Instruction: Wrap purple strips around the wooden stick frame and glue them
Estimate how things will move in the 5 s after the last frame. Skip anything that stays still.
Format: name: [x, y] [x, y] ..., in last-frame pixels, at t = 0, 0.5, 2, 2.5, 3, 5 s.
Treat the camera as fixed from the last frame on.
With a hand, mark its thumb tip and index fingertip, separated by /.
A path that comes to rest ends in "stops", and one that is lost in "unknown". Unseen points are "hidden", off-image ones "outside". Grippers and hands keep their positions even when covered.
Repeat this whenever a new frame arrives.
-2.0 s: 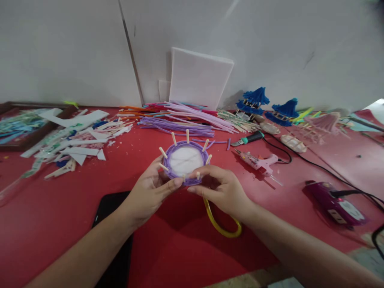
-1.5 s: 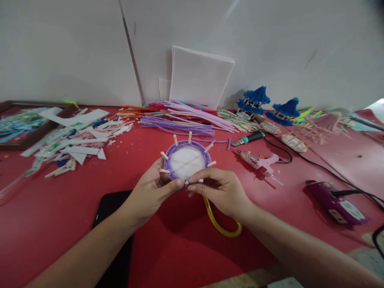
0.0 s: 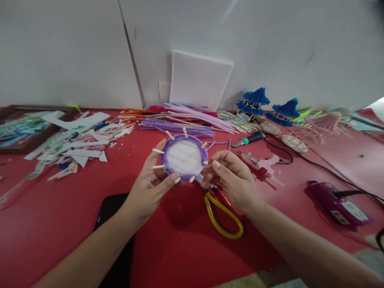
round purple frame with wooden sticks: [184, 158] [183, 157] [187, 161] [179, 161] [183, 171] [193, 184]
left hand: [181, 174]/[167, 144] [181, 172]/[166, 143] [183, 172]/[170, 151] [183, 179]/[172, 160] [190, 190]/[180, 169] [186, 176]/[192, 166]
right hand: [213, 165]/[212, 164] [216, 159]/[212, 158] [193, 187]/[192, 177] [199, 181]/[204, 173] [193, 187]/[199, 189] [194, 184]/[193, 187]

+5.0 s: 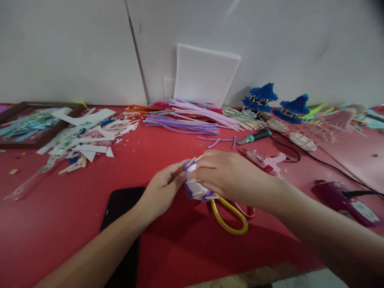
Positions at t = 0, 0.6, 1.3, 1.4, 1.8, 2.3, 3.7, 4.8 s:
round purple frame with wooden sticks: [198, 180] [199, 184] [199, 190] [199, 192] [205, 198] [203, 189] [191, 162] [193, 155]
left hand: [191, 171]/[197, 162] [193, 172]/[195, 164] [194, 175]/[201, 167] [194, 175]/[202, 168] [197, 180]/[204, 172] [193, 175]/[197, 166] [185, 170]/[183, 163] [183, 166]/[182, 159]
right hand: [199, 180]/[198, 182] [200, 179]/[194, 182] [200, 186]/[200, 190] [199, 188]/[201, 193] [198, 191]/[200, 191] [200, 175]/[199, 179] [206, 174]/[202, 171] [217, 158]/[218, 150]

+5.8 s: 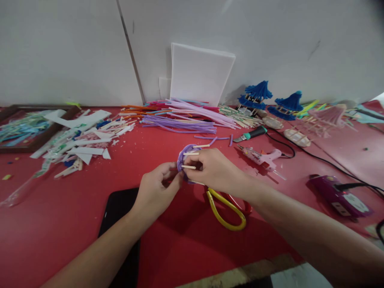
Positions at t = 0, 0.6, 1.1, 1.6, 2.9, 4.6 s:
round purple frame with wooden sticks: [190, 162] [190, 163] [193, 170] [196, 183] [195, 159] [171, 159]
purple pipe cleaner strip: [217, 138] [217, 138] [217, 138] [217, 138] hidden [207, 142]
left hand: [184, 175]/[185, 165] [183, 171]/[186, 164] [188, 174]/[194, 168] [193, 178]/[196, 176] [175, 161]/[177, 163] unknown
right hand: [189, 171]/[195, 177] [192, 171]/[194, 177] [192, 182]/[195, 184] [197, 189]/[203, 192] [209, 151]/[213, 165] [208, 144]/[203, 145]

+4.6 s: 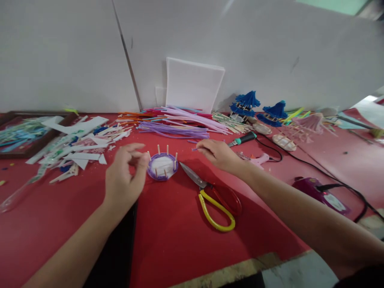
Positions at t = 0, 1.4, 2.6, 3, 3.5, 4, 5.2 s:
purple pipe cleaner strip: [199, 148] [205, 143] [166, 162] [166, 169] [183, 178] [169, 161] [162, 161]
right hand: [200, 150]/[196, 150] [213, 144]/[209, 145] [178, 180]/[175, 179] [176, 187]/[168, 186] [187, 159]/[191, 154] [188, 178]/[190, 164] [224, 204]/[224, 199]

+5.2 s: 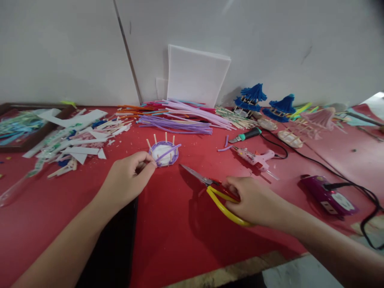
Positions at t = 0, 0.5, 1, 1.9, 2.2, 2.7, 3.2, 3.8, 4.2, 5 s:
scissors with yellow and red handles: [217, 191] [216, 189] [211, 185] [204, 185] [204, 184] [225, 198] [224, 195] [212, 196] [206, 185] [206, 175]
purple pipe cleaner strip: [163, 156] [164, 159] [163, 157] [163, 157] [162, 156] [177, 174] [176, 175] [168, 161] [165, 159] [163, 157]
left hand: [155, 164]/[153, 169] [158, 166]/[156, 172] [158, 165]/[155, 172] [155, 166]/[153, 171] [155, 165]/[154, 169] [172, 178]/[170, 185] [172, 178]/[170, 185] [164, 168]/[164, 174] [160, 163]/[160, 170] [155, 163]/[152, 175]
right hand: [227, 201]/[226, 196] [210, 191]/[220, 204] [205, 183]/[217, 200] [200, 178]/[210, 199] [199, 183]/[210, 198] [214, 194]/[228, 219] [212, 197]/[228, 212] [201, 191]/[219, 212] [197, 184]/[216, 202] [195, 175]/[214, 191]

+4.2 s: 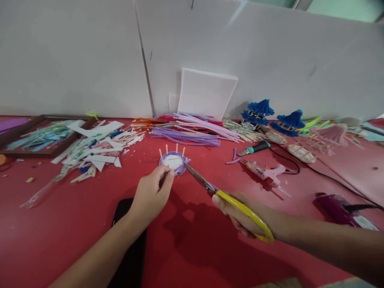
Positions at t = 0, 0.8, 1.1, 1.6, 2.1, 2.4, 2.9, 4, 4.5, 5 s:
scissors with yellow and red handles: [223, 198] [221, 189] [220, 190] [222, 196] [221, 199] [218, 201] [215, 201] [214, 197] [237, 215] [250, 230]
purple pipe cleaner strip: [178, 169] [175, 167] [176, 166] [175, 166] [176, 166] [175, 165] [177, 166] [177, 165] [190, 179] [194, 199]
left hand: [173, 173]/[172, 179] [168, 173]/[165, 184] [168, 172]/[164, 183] [167, 171]/[162, 182] [169, 172]/[163, 183] [170, 172]/[164, 182] [170, 172]/[166, 181] [169, 172]/[165, 182] [184, 184]/[180, 195] [195, 185]/[192, 193]
right hand: [209, 195]/[227, 215] [206, 187]/[225, 204] [206, 188]/[225, 208] [207, 194]/[225, 212] [207, 195]/[224, 217] [203, 197]/[220, 219] [202, 196]/[217, 219] [200, 194]/[217, 215] [222, 217]/[247, 237] [247, 239]/[255, 230]

